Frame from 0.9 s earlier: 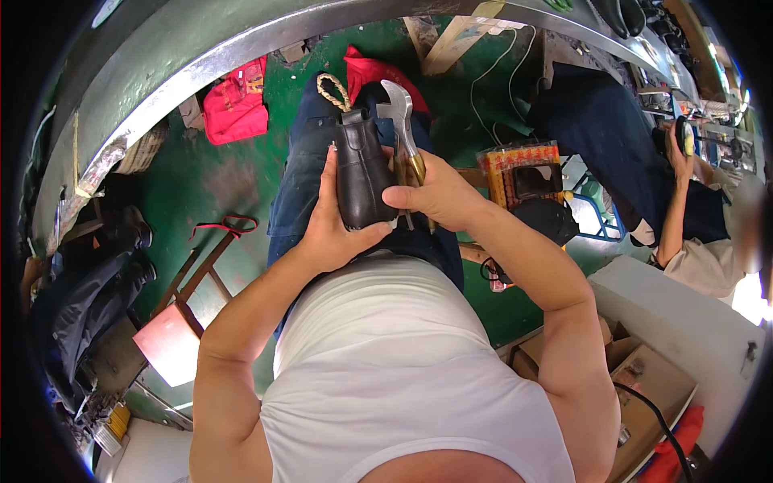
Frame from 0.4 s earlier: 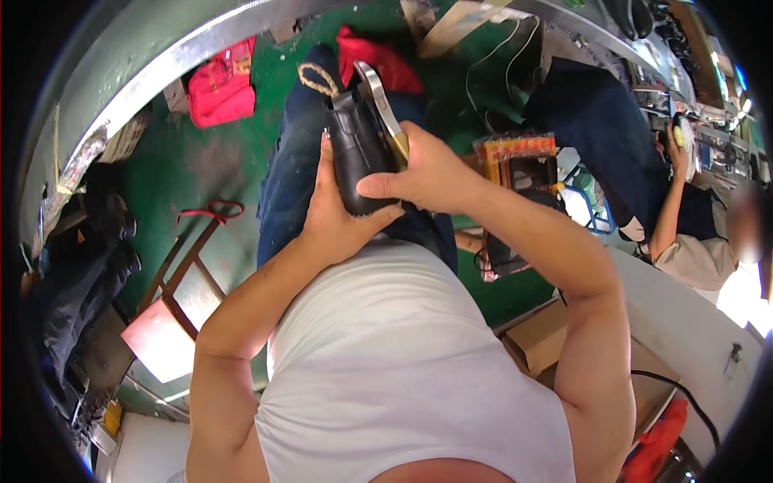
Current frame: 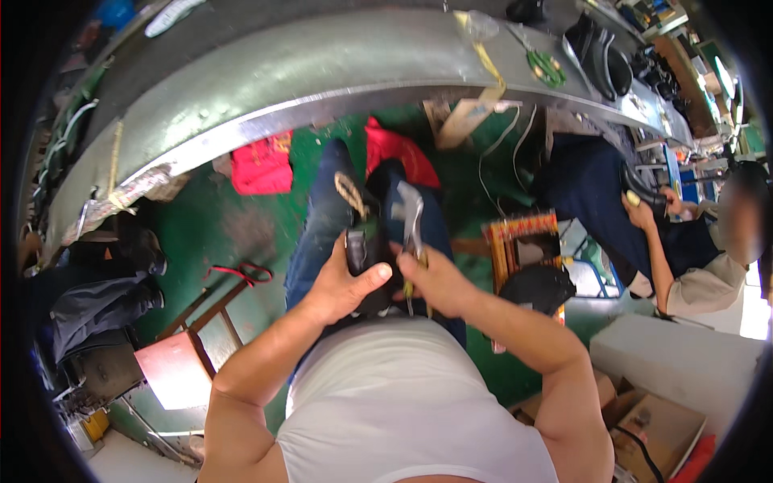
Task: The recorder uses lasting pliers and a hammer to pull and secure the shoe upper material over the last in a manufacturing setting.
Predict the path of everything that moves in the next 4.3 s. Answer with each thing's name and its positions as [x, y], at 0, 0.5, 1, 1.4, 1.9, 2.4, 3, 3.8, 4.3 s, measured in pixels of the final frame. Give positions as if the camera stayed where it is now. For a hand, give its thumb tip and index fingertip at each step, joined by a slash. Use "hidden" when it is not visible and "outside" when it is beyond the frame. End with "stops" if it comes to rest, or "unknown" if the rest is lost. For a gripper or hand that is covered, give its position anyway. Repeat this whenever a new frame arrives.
black boot on green last with rope loop: [368, 251] [280, 215] outside outside stops
metal lasting pliers: [413, 232] [443, 154] [424, 46] [423, 59] [413, 65] [406, 52] [418, 227] [402, 299] [433, 247]
black boot with white insole: hidden outside outside outside outside outside [235, 66] stops
left hand: [387, 272]/[369, 231] [259, 236]/[263, 194] outside [325, 3]/outside outside [192, 20]/[198, 20] [288, 252]/[271, 232] [294, 318]/[291, 318] [289, 243]/[279, 246]
right hand: [398, 256]/[391, 248] [438, 180]/[452, 168] [429, 58]/[446, 42] [430, 70]/[445, 50] [430, 84]/[441, 57] [420, 71]/[433, 50] [423, 241]/[434, 233] [413, 327]/[408, 309] [435, 265]/[445, 255]

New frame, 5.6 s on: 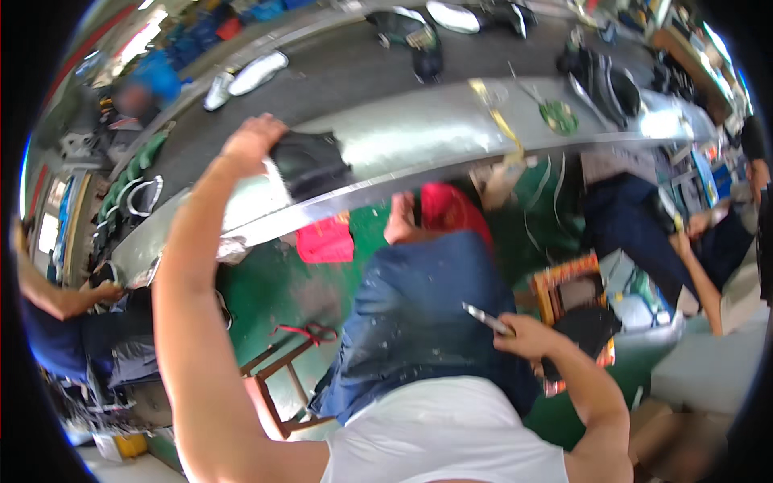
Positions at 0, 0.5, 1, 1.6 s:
metal lasting pliers: [490, 321] [490, 304] [492, 290] [447, 314]
black boot with white insole: [307, 164] [307, 190] [427, 302] [414, 307]
left hand: [263, 175]/[283, 127] [306, 204]/[287, 187] [422, 310]/[398, 305] [403, 284]/[392, 244]
right hand: [496, 345]/[500, 336] [490, 331]/[492, 317] [490, 311]/[485, 300] [457, 342]/[451, 331]

